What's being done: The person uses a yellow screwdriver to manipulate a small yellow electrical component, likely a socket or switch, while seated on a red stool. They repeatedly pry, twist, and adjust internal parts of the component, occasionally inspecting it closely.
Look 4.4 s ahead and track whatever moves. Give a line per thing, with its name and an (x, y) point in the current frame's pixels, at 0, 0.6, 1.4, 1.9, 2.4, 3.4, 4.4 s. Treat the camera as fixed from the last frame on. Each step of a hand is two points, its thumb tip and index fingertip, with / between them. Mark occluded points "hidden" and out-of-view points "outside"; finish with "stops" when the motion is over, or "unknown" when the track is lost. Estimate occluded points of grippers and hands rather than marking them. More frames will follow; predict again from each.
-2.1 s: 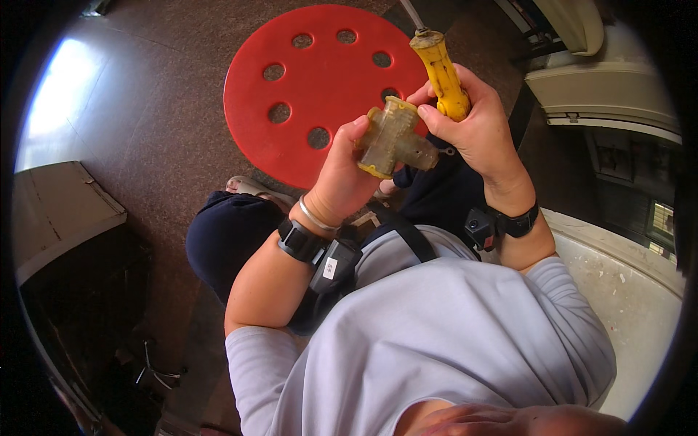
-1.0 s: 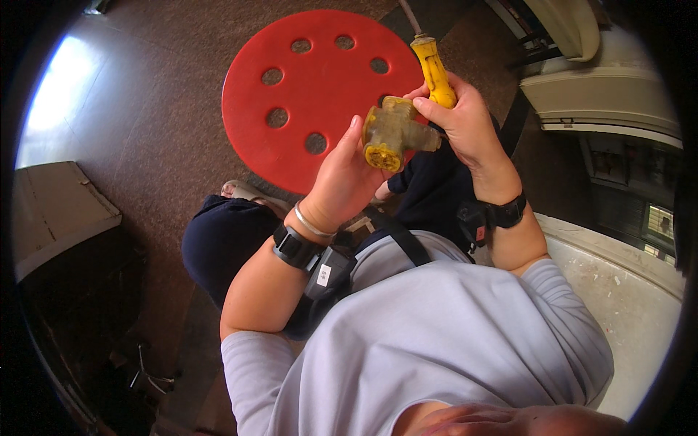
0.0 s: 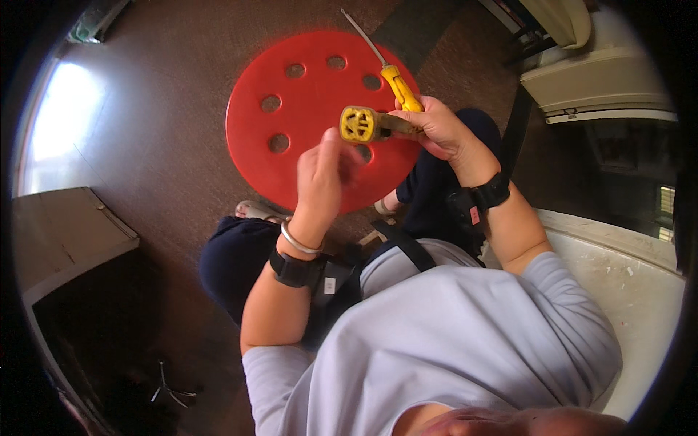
yellow-handled screwdriver: (393, 77) (440, 89) (477, 148) (456, 166) (440, 167) (449, 137) (466, 134)
yellow and translucent electrical component: (369, 124) (337, 123) (337, 136) (321, 130) (310, 125) (334, 129) (358, 151)
left hand: (330, 131)/(358, 145) (357, 134)/(326, 113) (347, 142)/(333, 123) (337, 139)/(316, 121) (328, 132)/(302, 118) (356, 134)/(330, 122) (385, 168)/(359, 135)
right hand: (392, 110)/(391, 104) (458, 108)/(445, 89) (495, 165)/(484, 141) (469, 185)/(466, 162) (449, 183)/(446, 164) (457, 153)/(445, 141) (470, 147)/(470, 135)

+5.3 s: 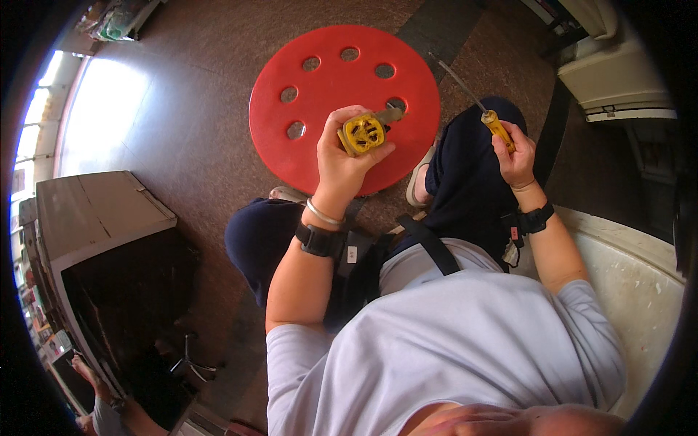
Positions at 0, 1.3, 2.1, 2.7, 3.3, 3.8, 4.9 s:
yellow-handled screwdriver: (492, 121) (493, 123) (494, 123) (496, 119) (434, 76) (443, 65) (419, 69)
yellow and translucent electrical component: (364, 132) (353, 129) (354, 128) (362, 122) (384, 130) (391, 125) (401, 125)
left hand: (391, 146)/(366, 115) (360, 117)/(360, 104) (355, 117)/(359, 104) (386, 132)/(366, 109) (379, 135)/(395, 112) (382, 128)/(396, 104) (393, 140)/(408, 105)
right hand: (495, 135)/(495, 124) (495, 136)/(497, 125) (497, 136)/(498, 124) (497, 132)/(499, 124) (424, 118)/(423, 93) (428, 110)/(431, 90) (402, 119)/(418, 96)

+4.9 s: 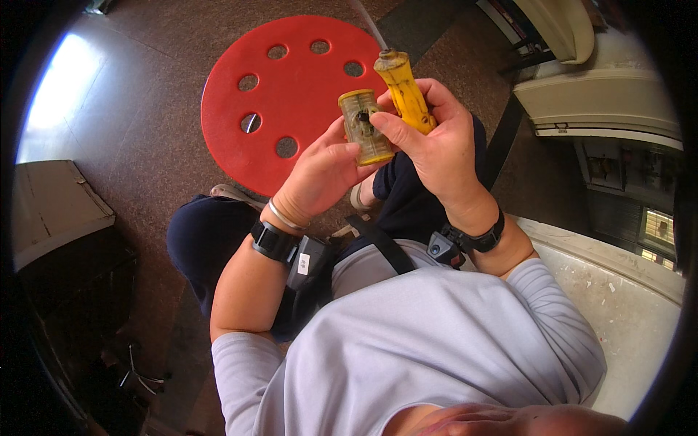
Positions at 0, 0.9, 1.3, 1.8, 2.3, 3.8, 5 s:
yellow-handled screwdriver: (397, 71) (384, 94) (372, 96) (355, 108) (354, 108) (350, 100) (372, 111)
yellow and translucent electrical component: (366, 126) (355, 124) (346, 130) (338, 144) (342, 146) (342, 153) (346, 153)
left hand: (357, 141)/(371, 107) (365, 147)/(357, 106) (341, 121)/(343, 102) (309, 108)/(338, 111) (307, 108)/(347, 108) (326, 112)/(366, 130) (293, 114)/(355, 121)
right hand: (372, 121)/(389, 98) (372, 144)/(383, 117) (351, 141)/(367, 118) (336, 147)/(354, 126) (336, 155)/(349, 124) (349, 143)/(349, 136) (377, 145)/(372, 147)

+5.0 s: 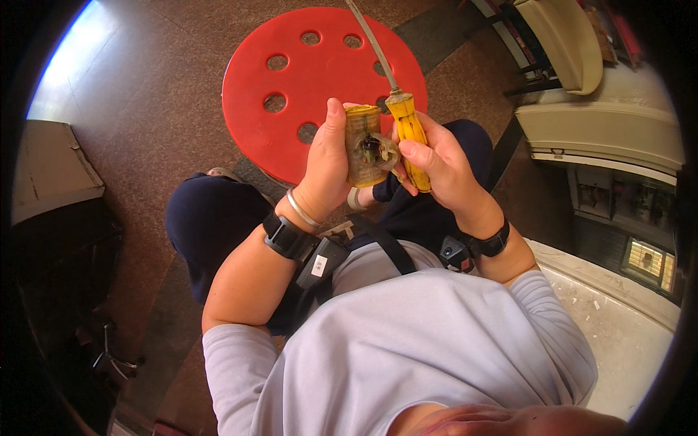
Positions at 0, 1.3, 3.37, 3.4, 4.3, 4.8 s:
yellow-handled screwdriver: (401, 108) (400, 106) (416, 95) stops
left hand: (318, 99)/(375, 117) (337, 97)/(387, 127) (341, 104)/(374, 116) (341, 104)/(374, 116) (339, 105)/(372, 116) (339, 104)/(368, 114)
right hand: (404, 140)/(394, 142) (396, 141)/(391, 140) (406, 144)/(401, 127) (404, 144)/(402, 128) (406, 140)/(401, 125) (411, 136)/(400, 122)

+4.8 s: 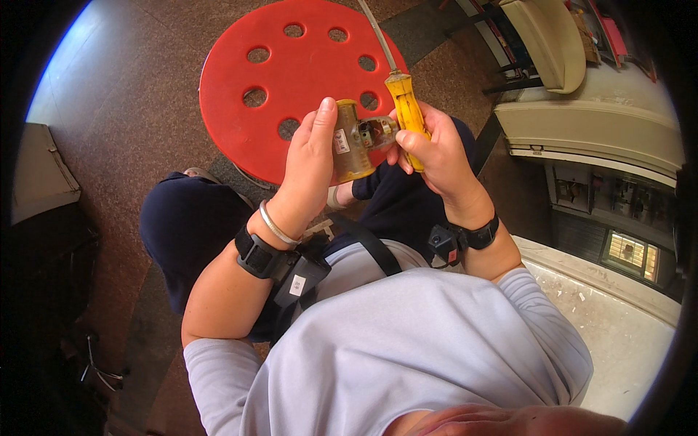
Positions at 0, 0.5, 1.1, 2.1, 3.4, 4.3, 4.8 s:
yellow-handled screwdriver: (400, 88) (401, 88) (416, 83) (441, 128) (439, 130) (457, 124) (445, 128)
yellow and translucent electrical component: (353, 138) (355, 138) (337, 118) (301, 103) (300, 110) (302, 110) (295, 104)
left hand: (324, 100)/(352, 111) (326, 99)/(357, 114) (334, 105)/(323, 94) (318, 102)/(293, 88) (321, 111)/(302, 81) (321, 115)/(307, 83) (316, 106)/(302, 77)
right hand: (398, 134)/(386, 119) (399, 130)/(388, 118) (430, 115)/(414, 101) (469, 156)/(465, 135) (468, 154)/(457, 138) (497, 126)/(477, 112) (470, 158)/(470, 137)

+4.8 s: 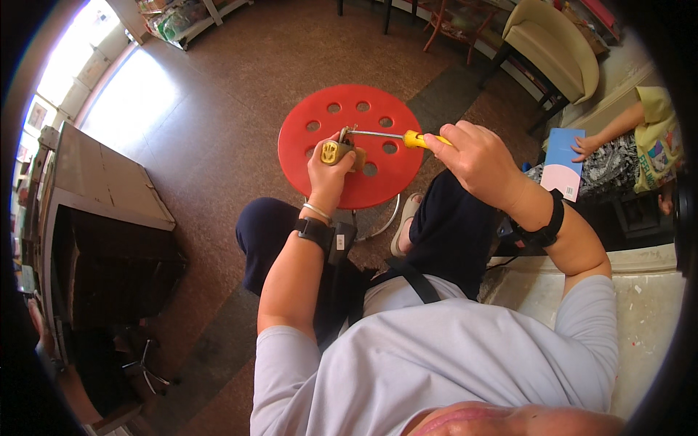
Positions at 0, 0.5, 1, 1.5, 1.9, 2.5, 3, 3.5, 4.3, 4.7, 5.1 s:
yellow-handled screwdriver: (416, 140) (416, 130) (412, 128) (402, 126) (400, 127) (397, 130) (401, 129) (388, 131) (431, 140) (435, 134) (438, 131)
left hand: (353, 152)/(343, 135) (351, 152)/(341, 135) (350, 152)/(339, 135) (346, 150)/(336, 136) (345, 148)/(335, 134) (344, 148)/(335, 133) (348, 148)/(336, 133) (348, 148)/(338, 134) (328, 147)/(329, 132) (330, 150)/(335, 134) (331, 155)/(338, 140)
right hand: (443, 156)/(434, 140) (436, 136)/(439, 125) (434, 126)/(440, 111) (431, 134)/(433, 107) (433, 135)/(432, 108) (429, 142)/(423, 107) (426, 137)/(426, 111) (426, 153)/(414, 122) (468, 153)/(471, 137) (476, 144)/(478, 128) (481, 137)/(482, 123)

